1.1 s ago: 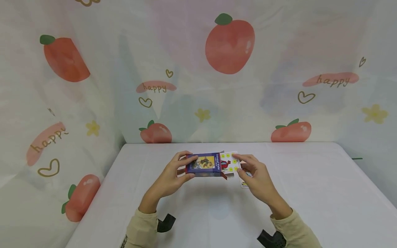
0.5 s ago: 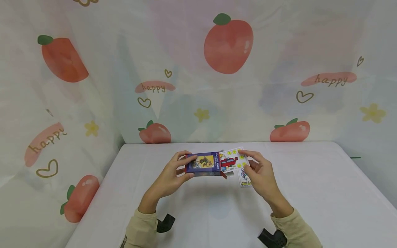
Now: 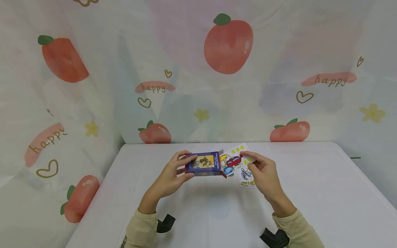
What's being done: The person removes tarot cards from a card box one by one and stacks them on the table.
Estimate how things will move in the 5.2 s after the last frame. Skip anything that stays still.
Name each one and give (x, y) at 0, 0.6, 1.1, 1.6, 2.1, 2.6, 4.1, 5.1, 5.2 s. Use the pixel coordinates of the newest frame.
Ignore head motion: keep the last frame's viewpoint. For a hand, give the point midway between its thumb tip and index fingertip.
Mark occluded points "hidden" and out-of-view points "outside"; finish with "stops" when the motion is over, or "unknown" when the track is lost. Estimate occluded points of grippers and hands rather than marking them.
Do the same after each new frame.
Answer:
tarot card with red-robed figure and coins: (234, 161) (248, 158) (252, 157) (255, 159) (254, 161) (254, 165) (247, 174) stops
right hand: (252, 158) (258, 151) (260, 152) (264, 153) (265, 154) (263, 158) (257, 170) stops

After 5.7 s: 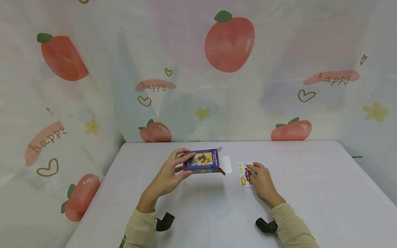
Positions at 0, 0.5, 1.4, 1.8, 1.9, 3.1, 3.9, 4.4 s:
right hand: (257, 170) (257, 171) (256, 168) (256, 166) (257, 165) (246, 158) (234, 165) (231, 168)

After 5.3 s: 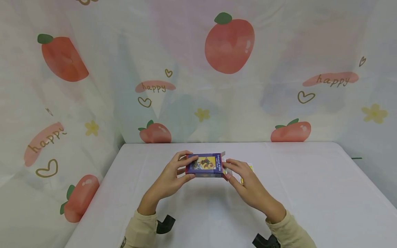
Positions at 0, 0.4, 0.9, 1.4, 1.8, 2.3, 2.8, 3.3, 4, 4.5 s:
tarot card with blue craftsman and coins: hidden (226, 168) (226, 164) (227, 163) (228, 163) (229, 161) (229, 160) (231, 158) (238, 157) (250, 155)
right hand: (231, 169) (232, 168) (234, 167) (236, 165) (238, 164) (242, 161) (244, 161) (248, 158) (254, 154) (262, 150)

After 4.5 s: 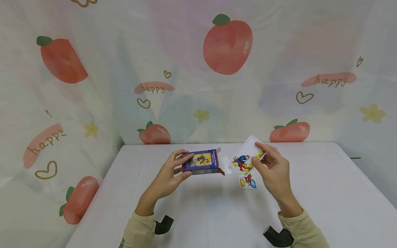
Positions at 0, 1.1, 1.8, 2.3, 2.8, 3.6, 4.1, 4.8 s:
tarot card with blue craftsman and coins: hidden (251, 162) (249, 165) (247, 170) (245, 174) stops
right hand: (260, 151) (261, 152) (260, 157) (258, 164) (256, 169) stops

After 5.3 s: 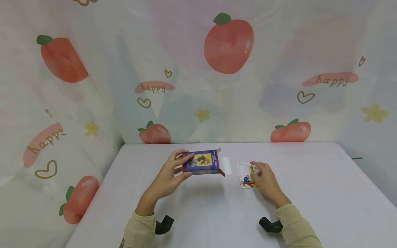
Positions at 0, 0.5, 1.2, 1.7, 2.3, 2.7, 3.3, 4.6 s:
right hand: (258, 167) (253, 160) (242, 162) (233, 168) (231, 169) (231, 168) (231, 168) (245, 159)

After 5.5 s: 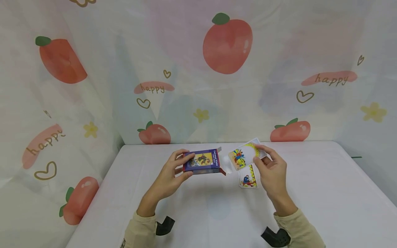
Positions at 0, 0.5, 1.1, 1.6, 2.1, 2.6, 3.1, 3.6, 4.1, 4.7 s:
tarot card with yellow rainbow: (246, 154) (249, 157) (254, 159) (250, 165) (249, 172) (248, 174) stops
right hand: (262, 151) (263, 150) (267, 151) (262, 155) (259, 163) (259, 167) (258, 169) (258, 169) (257, 168) (257, 164)

